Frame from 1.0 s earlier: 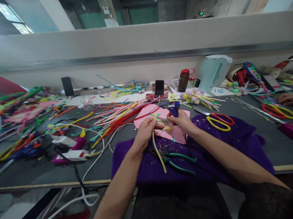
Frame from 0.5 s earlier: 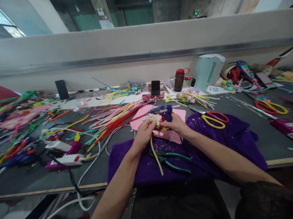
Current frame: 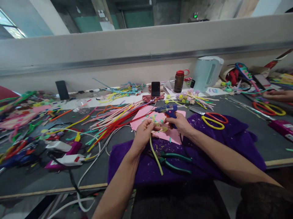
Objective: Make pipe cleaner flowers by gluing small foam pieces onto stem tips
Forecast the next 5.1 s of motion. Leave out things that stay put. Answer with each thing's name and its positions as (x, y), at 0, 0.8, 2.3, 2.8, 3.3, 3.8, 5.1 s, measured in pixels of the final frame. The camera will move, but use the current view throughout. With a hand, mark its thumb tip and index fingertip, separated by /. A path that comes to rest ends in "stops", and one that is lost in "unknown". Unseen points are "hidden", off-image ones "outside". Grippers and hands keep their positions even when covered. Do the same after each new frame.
blue hot glue gun: (169, 111) (176, 108) (170, 112) (170, 112) (170, 112) (171, 112) (173, 122)
yellow pipe cleaner flower stem: (154, 153) (148, 149) (154, 156) (155, 156) (154, 157) (154, 157) (143, 156)
left hand: (157, 123)/(156, 125) (148, 119)/(149, 122) (162, 126)/(160, 129) (163, 126)/(161, 129) (163, 126)/(162, 130) (163, 127)/(162, 131) (142, 123)/(144, 126)
right hand: (166, 120)/(168, 118) (175, 118)/(171, 117) (164, 122)/(164, 118) (163, 123)/(163, 118) (164, 122)/(163, 118) (164, 122)/(164, 119) (168, 133)/(167, 132)

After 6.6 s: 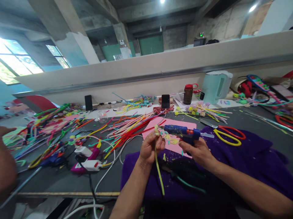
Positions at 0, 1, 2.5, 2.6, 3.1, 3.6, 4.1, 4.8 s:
yellow pipe cleaner flower stem: (157, 164) (157, 164) (163, 166) (165, 166) (162, 171) (152, 168) stops
left hand: (158, 134)/(159, 137) (158, 135)/(159, 137) (171, 137)/(171, 145) (173, 137)/(173, 144) (173, 137)/(175, 143) (174, 140)/(176, 148) (176, 142)/(178, 151) (177, 143)/(179, 151)
right hand: (179, 143)/(183, 148) (180, 142)/(183, 146) (179, 137)/(177, 134) (177, 140)/(176, 137) (183, 134)/(182, 135) (186, 134)/(184, 135) (183, 138)/(182, 138) (182, 140)/(181, 140)

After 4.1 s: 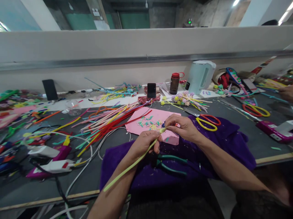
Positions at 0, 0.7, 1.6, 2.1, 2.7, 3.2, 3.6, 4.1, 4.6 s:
yellow pipe cleaner flower stem: (134, 164) (134, 164) (140, 159) (140, 160) (141, 160) (137, 160) (150, 155) (170, 147) (170, 144)
left hand: (160, 133)/(162, 142) (161, 134)/(163, 142) (158, 131)/(160, 137) (160, 133)/(162, 140) (161, 133)/(163, 141) (149, 125)/(153, 130) (149, 124)/(155, 127) (147, 123)/(152, 126) (148, 123)/(147, 135)
right hand: (168, 128)/(166, 129) (167, 130)/(165, 130) (163, 133)/(159, 121) (163, 136)/(160, 128) (165, 136)/(158, 122) (169, 119)/(169, 123) (155, 139)/(155, 140) (164, 129)/(166, 134) (164, 128)/(166, 133)

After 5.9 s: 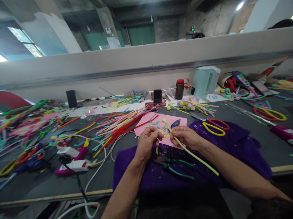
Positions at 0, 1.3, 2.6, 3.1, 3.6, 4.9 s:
yellow pipe cleaner flower stem: (189, 151) (174, 157) (176, 155) stops
left hand: (159, 131)/(158, 133) (168, 136)/(167, 140) (169, 135)/(165, 134) (170, 136)/(167, 133) (170, 137)/(169, 135) (160, 131)/(158, 136)
right hand: (172, 133)/(172, 140) (169, 132)/(169, 135) (170, 133)/(169, 135) (171, 132)/(171, 133) (173, 133)/(173, 135) (163, 144)/(166, 151)

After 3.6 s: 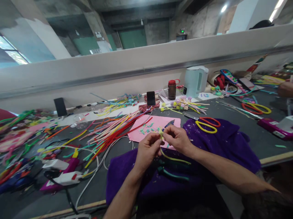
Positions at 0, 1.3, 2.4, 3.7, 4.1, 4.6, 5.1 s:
yellow pipe cleaner flower stem: (169, 158) (168, 158) (149, 170) (147, 172) (155, 170) (165, 159) (158, 167)
left hand: (162, 140)/(162, 138) (152, 135)/(151, 140) (156, 138)/(155, 142) (162, 141)/(161, 144) (157, 138)/(155, 142) (154, 135)/(153, 136) (153, 135)/(153, 136)
right hand: (165, 135)/(165, 138) (156, 147)/(159, 155) (161, 135)/(161, 138) (164, 134)/(165, 136) (157, 144)/(159, 147) (168, 132)/(170, 131) (174, 127)/(175, 126)

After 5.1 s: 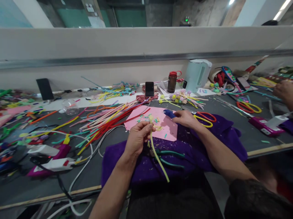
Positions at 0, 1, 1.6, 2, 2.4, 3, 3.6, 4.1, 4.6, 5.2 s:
blue hot glue gun: (170, 114) (176, 104) (174, 118) (172, 120) (171, 120) (171, 121) (171, 121) (170, 121) (171, 122) (173, 120)
yellow pipe cleaner flower stem: (156, 156) (155, 154) (155, 149) (155, 149) (155, 149) (155, 149) (154, 149) (153, 149) (154, 149) (150, 147)
left hand: (153, 125)/(152, 126) (150, 124)/(150, 125) (147, 124)/(147, 124) (147, 123)/(148, 123) (147, 123)/(147, 123) (147, 123)/(147, 122) (147, 124)/(147, 123) (147, 124)/(147, 123) (146, 123)/(147, 122) (143, 121)/(144, 121)
right hand: (173, 120)/(173, 118) (178, 112)/(169, 112) (177, 133)/(176, 139) (174, 135)/(169, 135) (173, 134)/(170, 136) (172, 134)/(177, 142) (172, 134)/(174, 140) (171, 135)/(169, 136) (172, 134)/(169, 134) (175, 126)/(179, 120)

